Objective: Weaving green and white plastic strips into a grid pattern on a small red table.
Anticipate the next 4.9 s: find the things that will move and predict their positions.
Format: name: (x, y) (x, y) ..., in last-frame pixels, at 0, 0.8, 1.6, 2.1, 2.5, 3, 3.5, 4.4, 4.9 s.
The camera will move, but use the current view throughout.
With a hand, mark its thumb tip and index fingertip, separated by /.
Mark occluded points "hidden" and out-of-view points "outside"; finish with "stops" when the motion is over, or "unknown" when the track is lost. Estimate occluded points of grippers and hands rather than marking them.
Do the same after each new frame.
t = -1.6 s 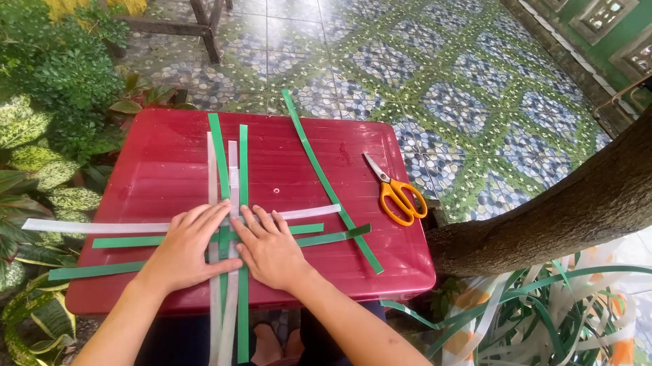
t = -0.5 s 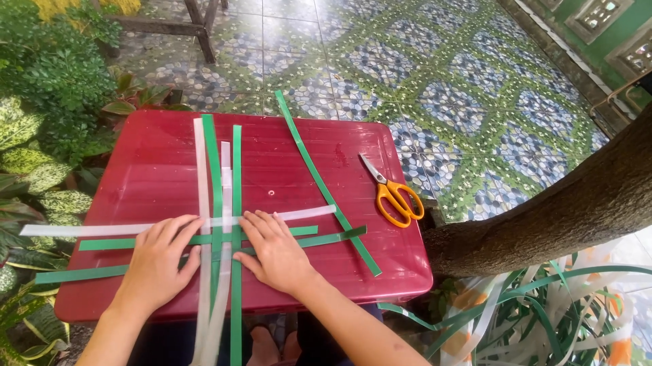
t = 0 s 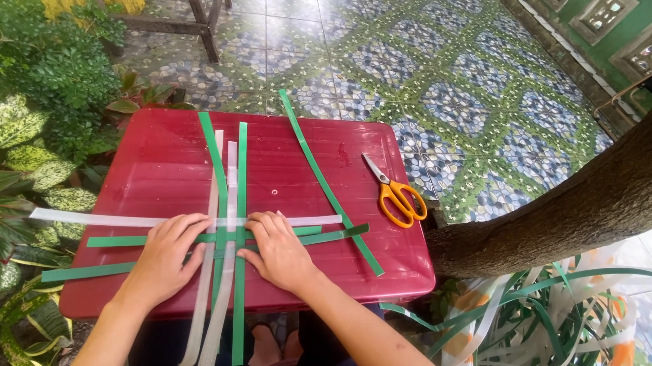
short green plastic strip: (323, 184) (325, 185) (319, 176) (321, 178) (356, 115) (374, 134) (323, 212) (312, 229) (290, 235)
left hand: (203, 246)/(214, 224) (208, 247)/(213, 224) (237, 268)/(231, 219) (234, 268)/(229, 220) (230, 269)/(241, 235) (235, 272)/(241, 236) (248, 262)/(249, 224) (259, 265)/(247, 206) (263, 267)/(249, 209)
right hand: (238, 252)/(246, 227) (346, 225)/(341, 219) (383, 217)/(382, 200) (365, 193)/(362, 180) (379, 163)/(379, 164) (372, 181)/(372, 157) (344, 245)/(336, 224) (313, 250)/(317, 223) (295, 258)/(296, 229)

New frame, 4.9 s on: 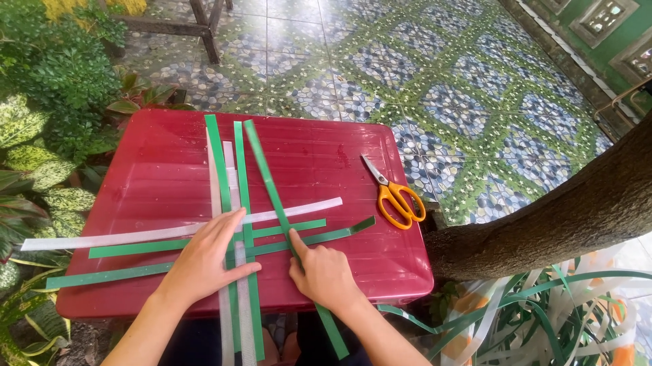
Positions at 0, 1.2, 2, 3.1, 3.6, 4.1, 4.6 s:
short green plastic strip: (288, 236) (379, 198) (325, 227) (258, 231) (268, 221) (392, 166) (310, 202)
left hand: (261, 268)/(247, 210) (261, 253)/(246, 242) (264, 256)/(262, 254) (270, 263)/(241, 203) (254, 273)/(234, 217) (253, 270)/(240, 234) (250, 269)/(239, 230)
right hand: (293, 259)/(294, 230) (375, 220)/(383, 205) (326, 252)/(332, 244) (262, 297)/(272, 264) (312, 261)/(317, 255) (379, 232)/(382, 217) (323, 246)/(316, 242)

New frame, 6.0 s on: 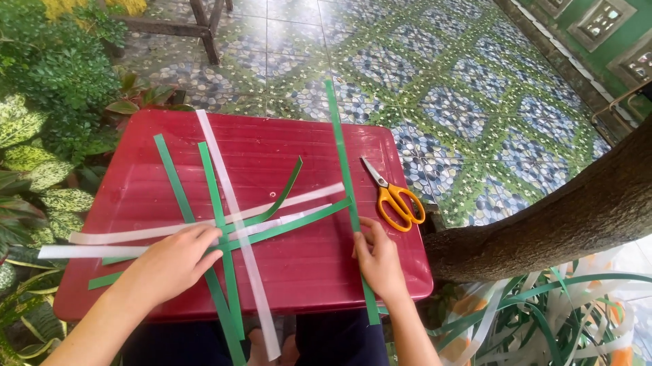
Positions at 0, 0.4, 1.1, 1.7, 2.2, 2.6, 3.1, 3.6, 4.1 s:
short green plastic strip: (350, 200) (322, 205) (299, 229) (352, 200) (275, 237) (263, 234) stops
left hand: (220, 255)/(220, 236) (255, 243)/(256, 213) (261, 240)/(263, 221) (262, 240)/(262, 220) (262, 239)/(249, 205) (263, 240)/(243, 198) (262, 242)/(247, 200) (268, 248)/(256, 214) (262, 240)/(257, 214)
right hand: (356, 234)/(354, 223) (334, 240)/(331, 229) (306, 254)/(304, 244) (355, 243)/(356, 229) (289, 268)/(289, 254) (270, 266)/(272, 252) (266, 262)/(268, 245) (263, 267)/(283, 254) (263, 282)/(269, 247)

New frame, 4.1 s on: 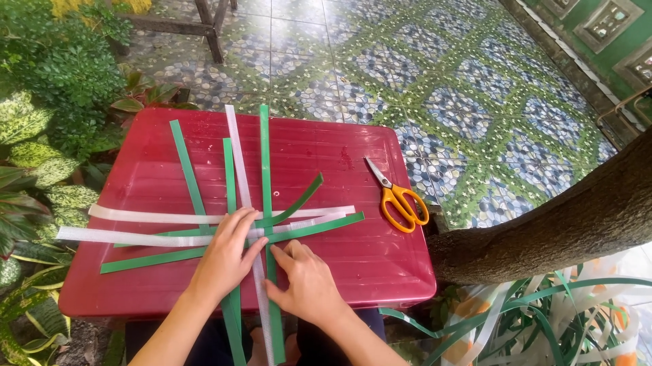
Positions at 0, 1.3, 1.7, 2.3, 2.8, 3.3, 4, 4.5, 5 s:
woven grid of green and white strips: (236, 231) (236, 230) (237, 230) (238, 228) (239, 227) (232, 222) (235, 219) (225, 219) (227, 221)
short green plastic strip: (268, 230) (269, 231) (270, 231) (268, 230) (266, 228) (261, 218) (264, 216) (254, 212) (256, 213)
left hand: (265, 240)/(261, 213) (263, 238)/(275, 222) (265, 239)/(269, 218) (280, 256)/(264, 205) (280, 253)/(269, 214) (277, 241)/(266, 202) (275, 241)/(262, 201) (267, 235)/(251, 199) (266, 235)/(253, 200)
right hand: (266, 281)/(272, 247) (281, 257)/(299, 213) (305, 243)/(313, 209) (304, 240)/(312, 207) (299, 247)/(295, 220) (296, 261)/(292, 239) (317, 289)/(317, 263) (542, 310)/(565, 320) (476, 322)/(475, 342)

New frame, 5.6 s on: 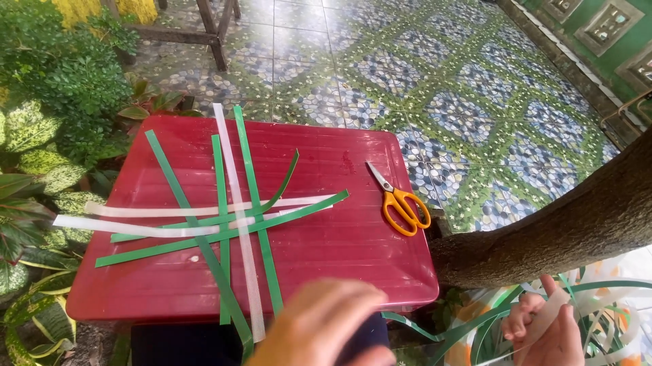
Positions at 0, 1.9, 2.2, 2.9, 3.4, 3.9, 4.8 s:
frayed white plastic strip: (542, 320) (443, 318) (411, 300) hidden hidden hidden hidden
long green plastic strip: (499, 310) (499, 310) (499, 310) (499, 310) (518, 302) (511, 296) (358, 297)
left hand: (394, 352)/(384, 298) (256, 284)/(283, 240) (218, 256)/(238, 228) (295, 332)/(298, 335) (267, 331)/(280, 333) (402, 343)/(396, 320) (281, 309)/(258, 297)
right hand: (568, 304)/(540, 278) (578, 287)/(573, 286) (540, 277)/(535, 278) (489, 326)/(503, 314) (407, 335)/(405, 334) (399, 329)/(396, 327) (445, 273)/(457, 305)

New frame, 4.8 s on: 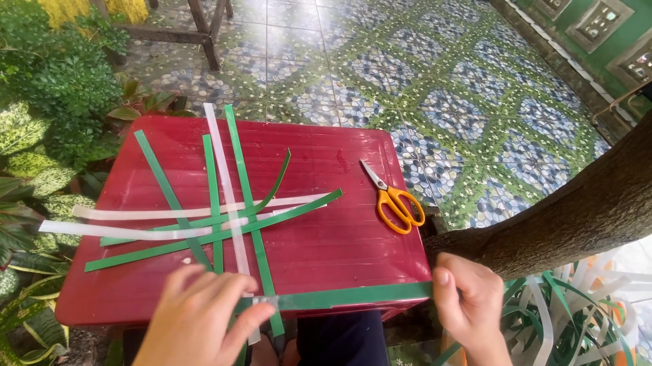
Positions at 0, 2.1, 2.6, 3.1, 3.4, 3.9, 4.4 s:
orange-handled scissors: (388, 193) (390, 193) (476, 272) (427, 322) (424, 290) (417, 294) (405, 296)
long green plastic strip: (351, 296) hidden hidden hidden (281, 278) (274, 262) (272, 267)
right hand: (439, 270)/(451, 301) (396, 207)/(405, 210) (514, 315)/(453, 240) (472, 328)/(421, 320) (444, 293)/(409, 319) (414, 294)/(405, 337) (405, 307)/(391, 349)

